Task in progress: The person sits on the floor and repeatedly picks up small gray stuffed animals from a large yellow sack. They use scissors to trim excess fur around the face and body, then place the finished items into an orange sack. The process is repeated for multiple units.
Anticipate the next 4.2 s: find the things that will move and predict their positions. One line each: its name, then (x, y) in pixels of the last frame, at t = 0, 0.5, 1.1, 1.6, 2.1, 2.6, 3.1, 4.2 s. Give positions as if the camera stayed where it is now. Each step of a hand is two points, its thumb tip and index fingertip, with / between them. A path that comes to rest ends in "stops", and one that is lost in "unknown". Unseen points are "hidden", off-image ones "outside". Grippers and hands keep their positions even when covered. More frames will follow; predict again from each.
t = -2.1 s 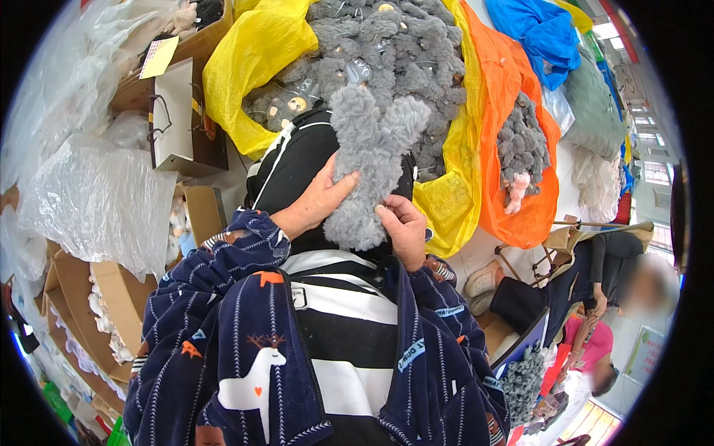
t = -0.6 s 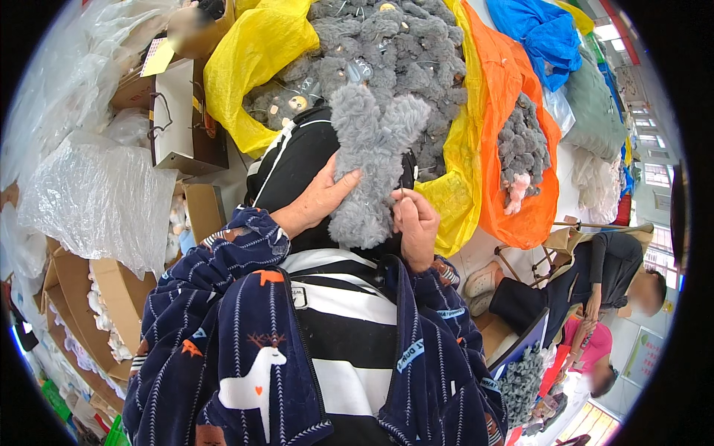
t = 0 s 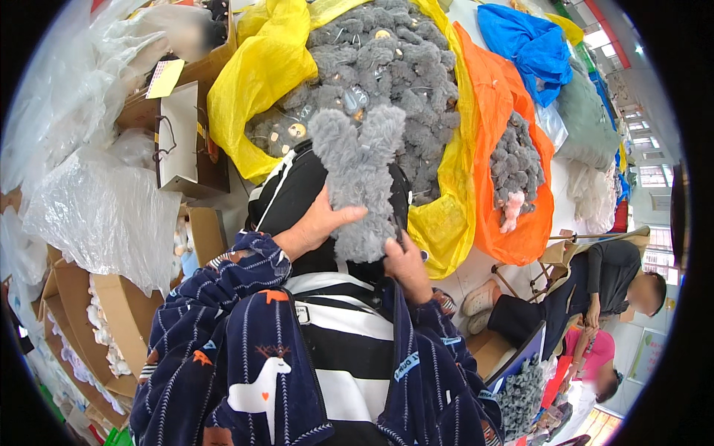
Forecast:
gray plush bunny doll: (360, 184) (355, 180) (359, 181) (567, 165) hidden hidden hidden hidden
gray plush bunny doll: hidden hidden hidden hidden (374, 128) (382, 121) (373, 178) (382, 215)
small black thread snips: (398, 235) (396, 232) (400, 227) (522, 213) (392, 144) (402, 135) hidden (425, 213)
left hand: (363, 210)/(357, 175) (352, 196)/(351, 175) (353, 183)/(362, 177) (357, 158)/(369, 155) (355, 165)/(369, 170) (355, 163)/(370, 165) (367, 195)/(371, 166) (376, 247)/(375, 211)
right hand: (389, 235)/(387, 226) (371, 241)/(383, 219) (382, 236)/(387, 216) (526, 201)/(521, 191) (384, 141)/(383, 147) (389, 135)/(391, 138) (398, 211)/(389, 213) (397, 202)/(403, 193)

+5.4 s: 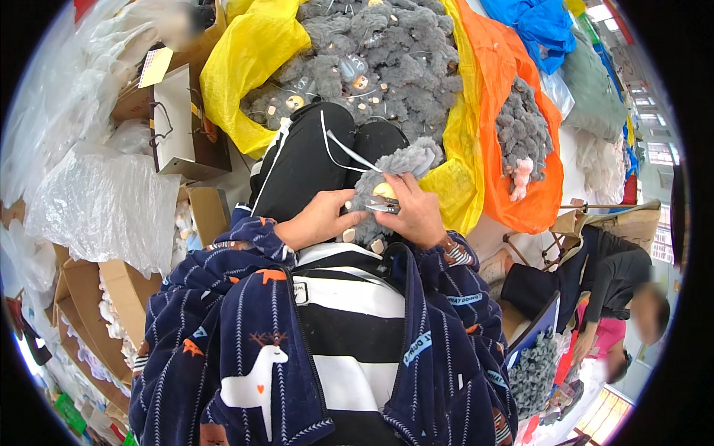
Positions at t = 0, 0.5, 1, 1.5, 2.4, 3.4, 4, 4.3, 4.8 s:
gray plush bunny doll: (386, 194) (379, 185) (367, 158) (368, 144) (330, 125) (358, 151) hidden hidden hidden
small black thread snips: (384, 205) (385, 196) (405, 199) (384, 207) (369, 212) (404, 196) (433, 179) (445, 171) (462, 161)
left hand: (361, 219)/(361, 206) (367, 219)/(371, 210) (365, 194)/(371, 176) (362, 187)/(368, 167) (341, 147)/(349, 132) (339, 132)/(345, 130) (352, 141)/(364, 145) (353, 138)/(366, 144) (363, 149)/(371, 146)
right hand: (381, 213)/(386, 175) (380, 198)/(388, 168) (395, 201)/(396, 187) (380, 212)/(386, 194) (361, 209)/(363, 193) (386, 201)/(387, 180) (422, 158)/(425, 155) (420, 177)/(425, 176) (445, 157)/(459, 151)

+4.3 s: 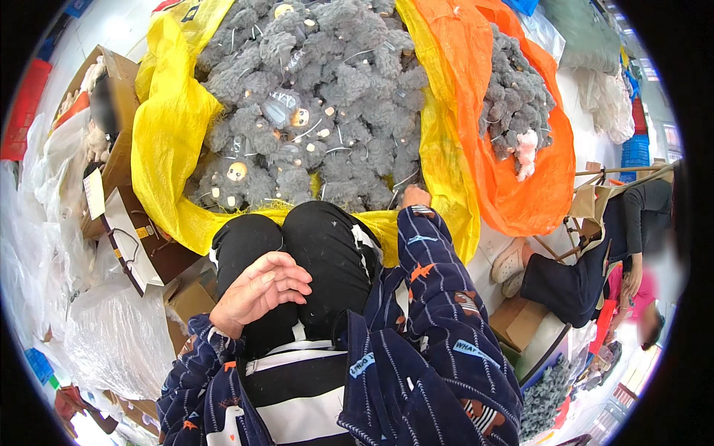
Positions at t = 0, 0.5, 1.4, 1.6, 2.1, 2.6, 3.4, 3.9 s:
gray plush bunny doll: hidden (370, 178) (303, 295) (310, 295) (316, 296) (325, 273) (313, 264) (316, 259)
small black thread snips: (405, 254) (431, 225) hidden hidden hidden (361, 306) (365, 281) (379, 278)
left hand: (270, 273)/(293, 263) (291, 271)/(306, 251) (289, 280)/(303, 271) (297, 289)/(305, 273) (325, 332)/(311, 281) (322, 320)/(326, 291) (319, 304)/(319, 277) (315, 301)/(318, 274)
right hand: (405, 196)/(411, 192) (407, 225)/(424, 213) (312, 277)/(314, 258) (330, 265)/(332, 257) (335, 275)/(341, 261) (346, 314)/(355, 308) (341, 295)/(346, 278) (355, 290)/(350, 271)

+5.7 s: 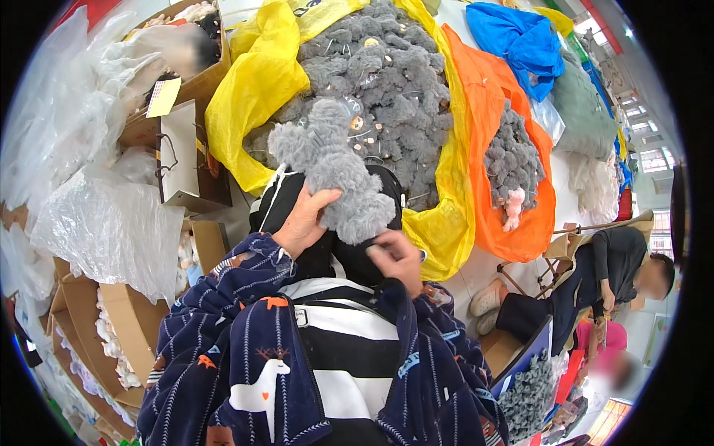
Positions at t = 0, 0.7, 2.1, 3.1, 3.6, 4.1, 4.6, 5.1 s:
gray plush bunny doll: (336, 173) (353, 182) hidden hidden hidden hidden hidden hidden
gray plush bunny doll: hidden hidden (328, 155) (345, 202) (350, 219) (350, 220) (354, 215) (350, 206)
small black thread snips: (383, 243) (406, 225) hidden (386, 222) (394, 193) (396, 212) hidden hidden
left hand: (339, 192)/(344, 168) (348, 180)/(355, 172) (339, 212)/(347, 204) (344, 206)/(355, 191) (348, 211)/(354, 206) (344, 246)/(346, 216) (345, 257)/(351, 237) (343, 247)/(346, 221)
right hand: (372, 250)/(375, 235) (386, 233)/(385, 206) (337, 178)/(335, 170) (373, 224)/(376, 219) (370, 199)/(370, 188) (368, 214)/(369, 207) (349, 249)/(369, 209) (346, 239)/(363, 204)

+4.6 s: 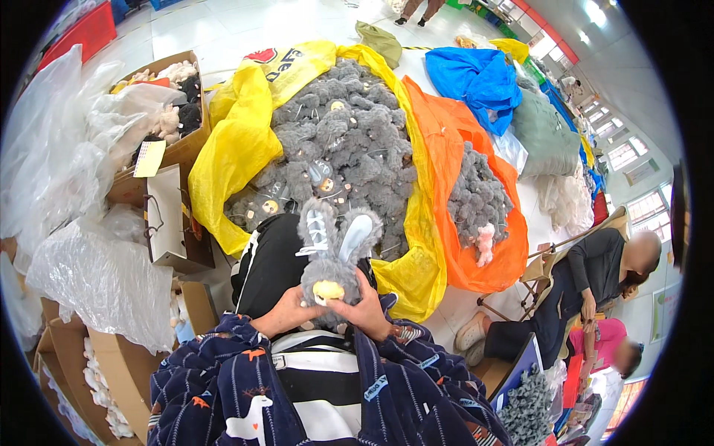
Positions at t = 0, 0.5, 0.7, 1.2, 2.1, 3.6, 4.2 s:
gray plush bunny doll: (331, 271) (327, 263) (328, 265) (327, 268) (320, 254) (316, 242) (316, 232)
small black thread snips: hidden hidden hidden hidden (356, 296) (361, 273) (363, 277)
left hand: (326, 309)/(330, 291) (324, 300)/(324, 277) (324, 301)/(324, 278) (326, 304)/(329, 283) (325, 295)/(329, 281) (322, 283)/(327, 268) (321, 260)/(325, 249)
right hand: (329, 302)/(344, 265) (325, 293)/(338, 261) (325, 294)/(340, 261) (326, 296)/(340, 263) (346, 297)/(346, 286) (351, 279)/(348, 280) (341, 282)/(343, 271)

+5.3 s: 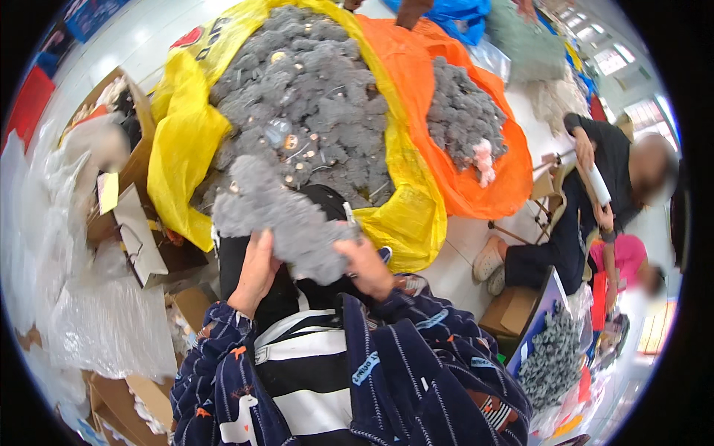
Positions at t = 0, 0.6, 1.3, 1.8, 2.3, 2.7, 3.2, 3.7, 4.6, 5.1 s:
gray plush bunny doll: hidden (281, 187) (281, 187) (298, 152) (281, 229) (314, 249) (302, 259) (303, 255) (313, 241) (312, 240)
small black thread snips: hidden (356, 165) (350, 163) (345, 162) (332, 276) hidden hidden hidden hidden hidden
left hand: (272, 234)/(275, 216) (286, 242)/(292, 234) (265, 267)/(281, 257) (277, 249)/(288, 234) (298, 266)/(298, 241) (317, 289)/(320, 265) (292, 255)/(293, 239) (287, 250)/(289, 236) (296, 276)/(286, 251) (286, 262)/(283, 253)
right hand: (336, 247)/(334, 228) (341, 163)/(339, 164) (304, 185)/(308, 176) (331, 172)/(337, 165) (319, 282)/(320, 268) (322, 223)/(321, 213) (309, 240)/(308, 225) (311, 237)/(310, 223) (329, 217)/(324, 214) (329, 215)/(323, 213)

